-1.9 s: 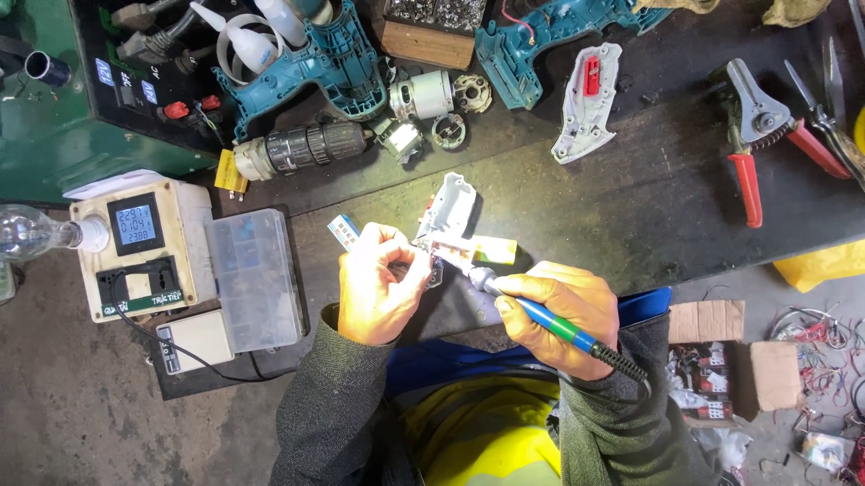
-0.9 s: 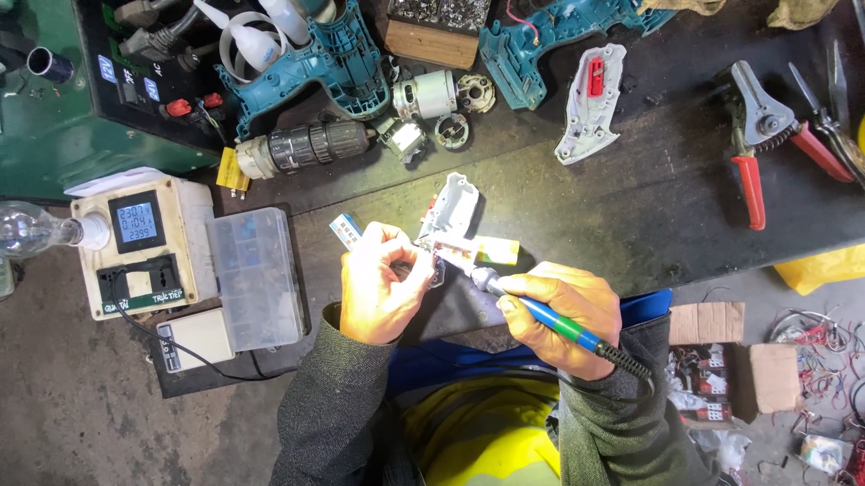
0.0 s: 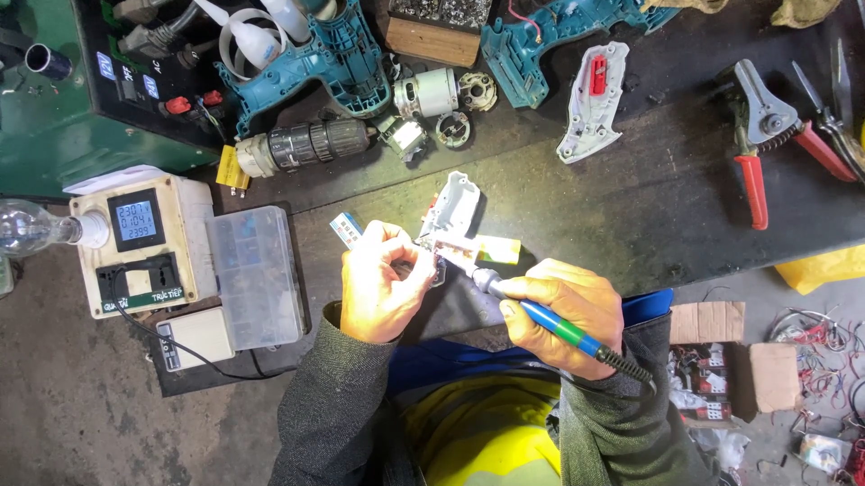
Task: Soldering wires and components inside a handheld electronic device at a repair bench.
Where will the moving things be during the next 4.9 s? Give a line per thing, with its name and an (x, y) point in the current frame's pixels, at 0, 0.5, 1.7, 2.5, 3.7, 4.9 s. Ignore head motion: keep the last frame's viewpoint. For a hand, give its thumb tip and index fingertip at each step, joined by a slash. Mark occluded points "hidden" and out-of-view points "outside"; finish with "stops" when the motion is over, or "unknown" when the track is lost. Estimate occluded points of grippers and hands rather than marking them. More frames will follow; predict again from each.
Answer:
blue and green soldering iron: (526, 306) (523, 309) (560, 294) (541, 294) (537, 290) (534, 290)
left hand: (426, 256)/(430, 265) (428, 256)/(430, 265) (429, 275)/(430, 273) stops
right hand: (503, 298)/(502, 288) (502, 300)/(497, 297) (572, 297)/(562, 288) (530, 296)/(541, 292) (533, 284)/(543, 286) (531, 284)/(541, 287)

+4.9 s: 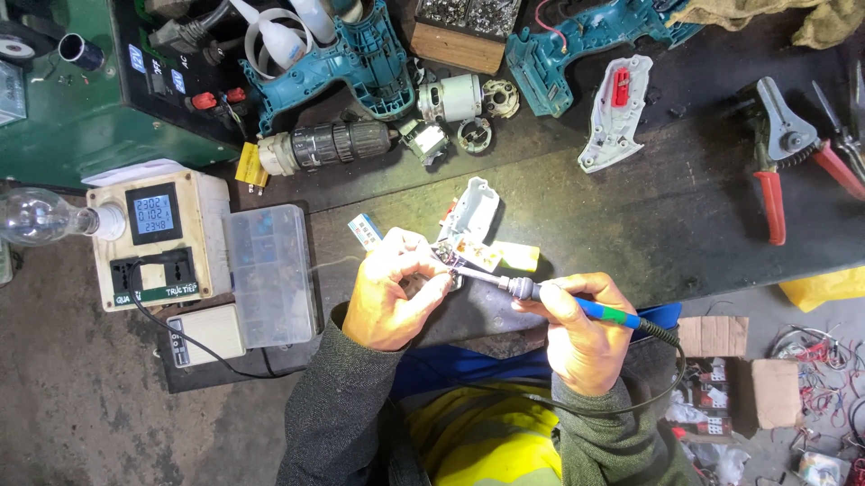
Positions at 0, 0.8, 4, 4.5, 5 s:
blue and green soldering iron: (554, 297) (557, 296) hidden hidden (553, 260)
opened white cordless screwdriver: (450, 250) (449, 250) hidden hidden (424, 265)

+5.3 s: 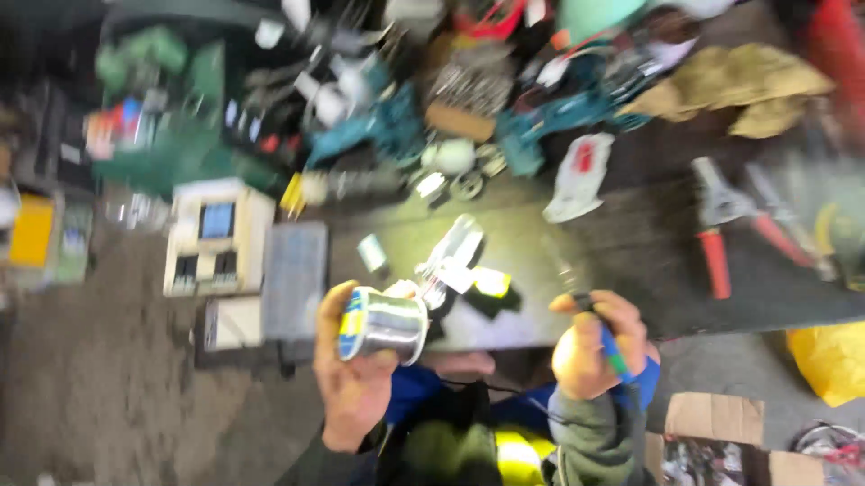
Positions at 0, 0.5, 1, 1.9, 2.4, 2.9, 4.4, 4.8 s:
blue and green soldering iron: (588, 311) (461, 343) (480, 337) (503, 321) (499, 319) stops
solder wire spool: (383, 325) (365, 371) (378, 381) (378, 319) stops
left hand: (394, 357)/(354, 288) (390, 397)/(363, 344) (403, 405)/(386, 357) (403, 324)/(377, 289) (403, 320)/(380, 286) stops
right hand: (587, 315)/(596, 313) (435, 377)/(458, 354) (459, 350)/(478, 363) (500, 325)/(506, 321) (500, 318)/(504, 314) (500, 316)/(504, 313) (517, 311)/(508, 311) (520, 309)/(509, 310)

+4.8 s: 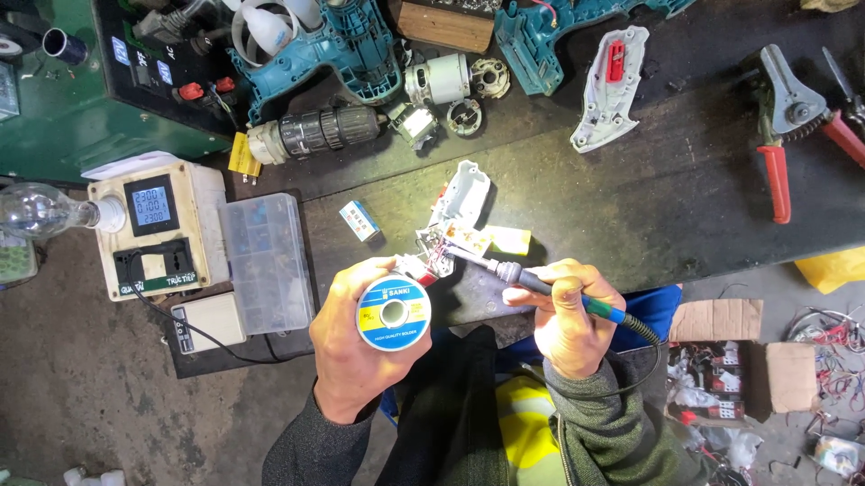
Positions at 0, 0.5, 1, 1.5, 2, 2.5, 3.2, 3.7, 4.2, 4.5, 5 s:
blue and green soldering iron: (538, 285) (538, 285) (539, 286) (539, 292) (525, 307) (520, 307) (520, 305) (522, 305) (521, 304) (523, 305) (541, 292)
right hand: (563, 278)/(545, 277) (560, 278)/(543, 276) (563, 278)/(543, 277) (539, 287)/(544, 282) (512, 307)/(537, 309) (507, 307)/(527, 313) (505, 304)/(530, 310) (508, 301)/(531, 309) (505, 301)/(530, 310) (510, 301)/(531, 309) (521, 297)/(543, 291)

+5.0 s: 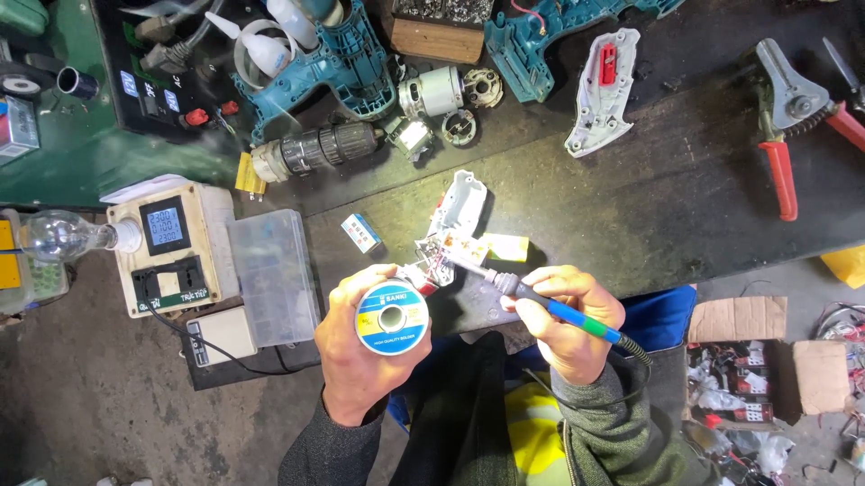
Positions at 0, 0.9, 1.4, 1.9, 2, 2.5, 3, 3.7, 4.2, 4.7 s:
blue and green soldering iron: (538, 298) (535, 296) (536, 295) (536, 295) (536, 295) (536, 295) (535, 296) (552, 297) (587, 271) (574, 260)
solder wire spool: (392, 319) (391, 318) (388, 318) (390, 318) (390, 317) (393, 317) (392, 317) (349, 313) (326, 182) (350, 173)
left hand: (429, 317)/(381, 283) (427, 318)/(380, 282) (426, 316)/(379, 281) (428, 317)/(379, 283) (429, 319)/(379, 282) (431, 317)/(382, 282) (431, 318)/(382, 279) (395, 318)/(341, 281) (356, 196)/(311, 164) (385, 182)/(333, 156)
right hand: (519, 303)/(540, 298) (526, 295)/(537, 290) (525, 295)/(535, 289) (525, 294)/(536, 289) (525, 295)/(536, 289) (526, 294)/(535, 290) (525, 296)/(536, 291) (551, 299)/(568, 295) (647, 307)/(603, 274) (556, 315)/(553, 265)

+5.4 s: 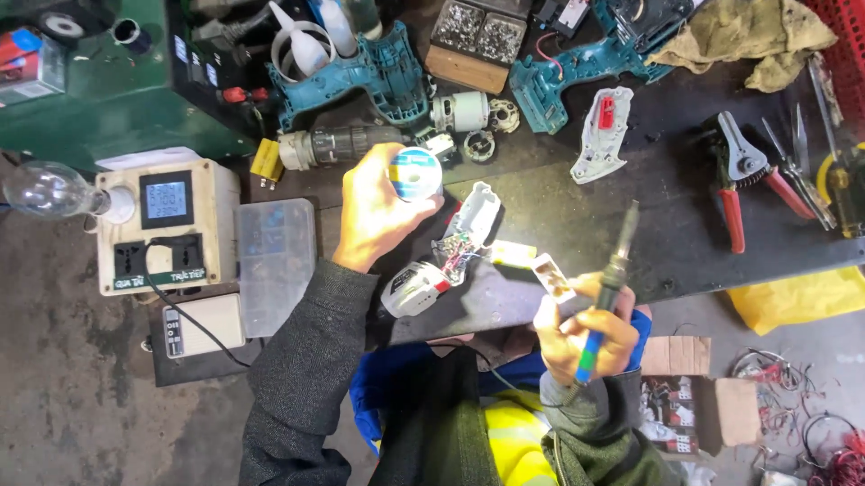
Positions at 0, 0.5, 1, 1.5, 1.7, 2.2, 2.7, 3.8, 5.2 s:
blue and green soldering iron: (610, 290) (607, 287) (608, 295) (635, 327) (631, 326) (635, 312) (654, 281) (540, 240) (496, 258)
small white flux tray: (551, 277) (556, 275) (552, 281) (570, 317) (565, 317) (578, 302) (599, 272) stops
small blue and white box sleeve: hidden (370, 229) (410, 254) (527, 277) (526, 284) (543, 283) (585, 255) stops
opened white cordless screwdriver: (451, 254) (451, 254) (451, 254) (451, 254) (451, 254) (451, 254) (452, 258) (453, 261) (462, 273)
left hand: (437, 198)/(411, 150) (407, 228)/(370, 203) (420, 252)/(413, 231) (557, 275)/(536, 248) (574, 286)/(553, 250) (572, 276)/(555, 252) (454, 282)/(446, 276) (462, 277)/(446, 235) (442, 273)/(449, 251)
right hand: (549, 293)/(583, 327) (563, 283)/(582, 319) (560, 289)/(583, 323) (576, 334)/(622, 363) (569, 327)/(606, 360) (580, 310)/(616, 339) (605, 274)/(617, 295) (499, 274)/(522, 251) (491, 268)/(485, 262)

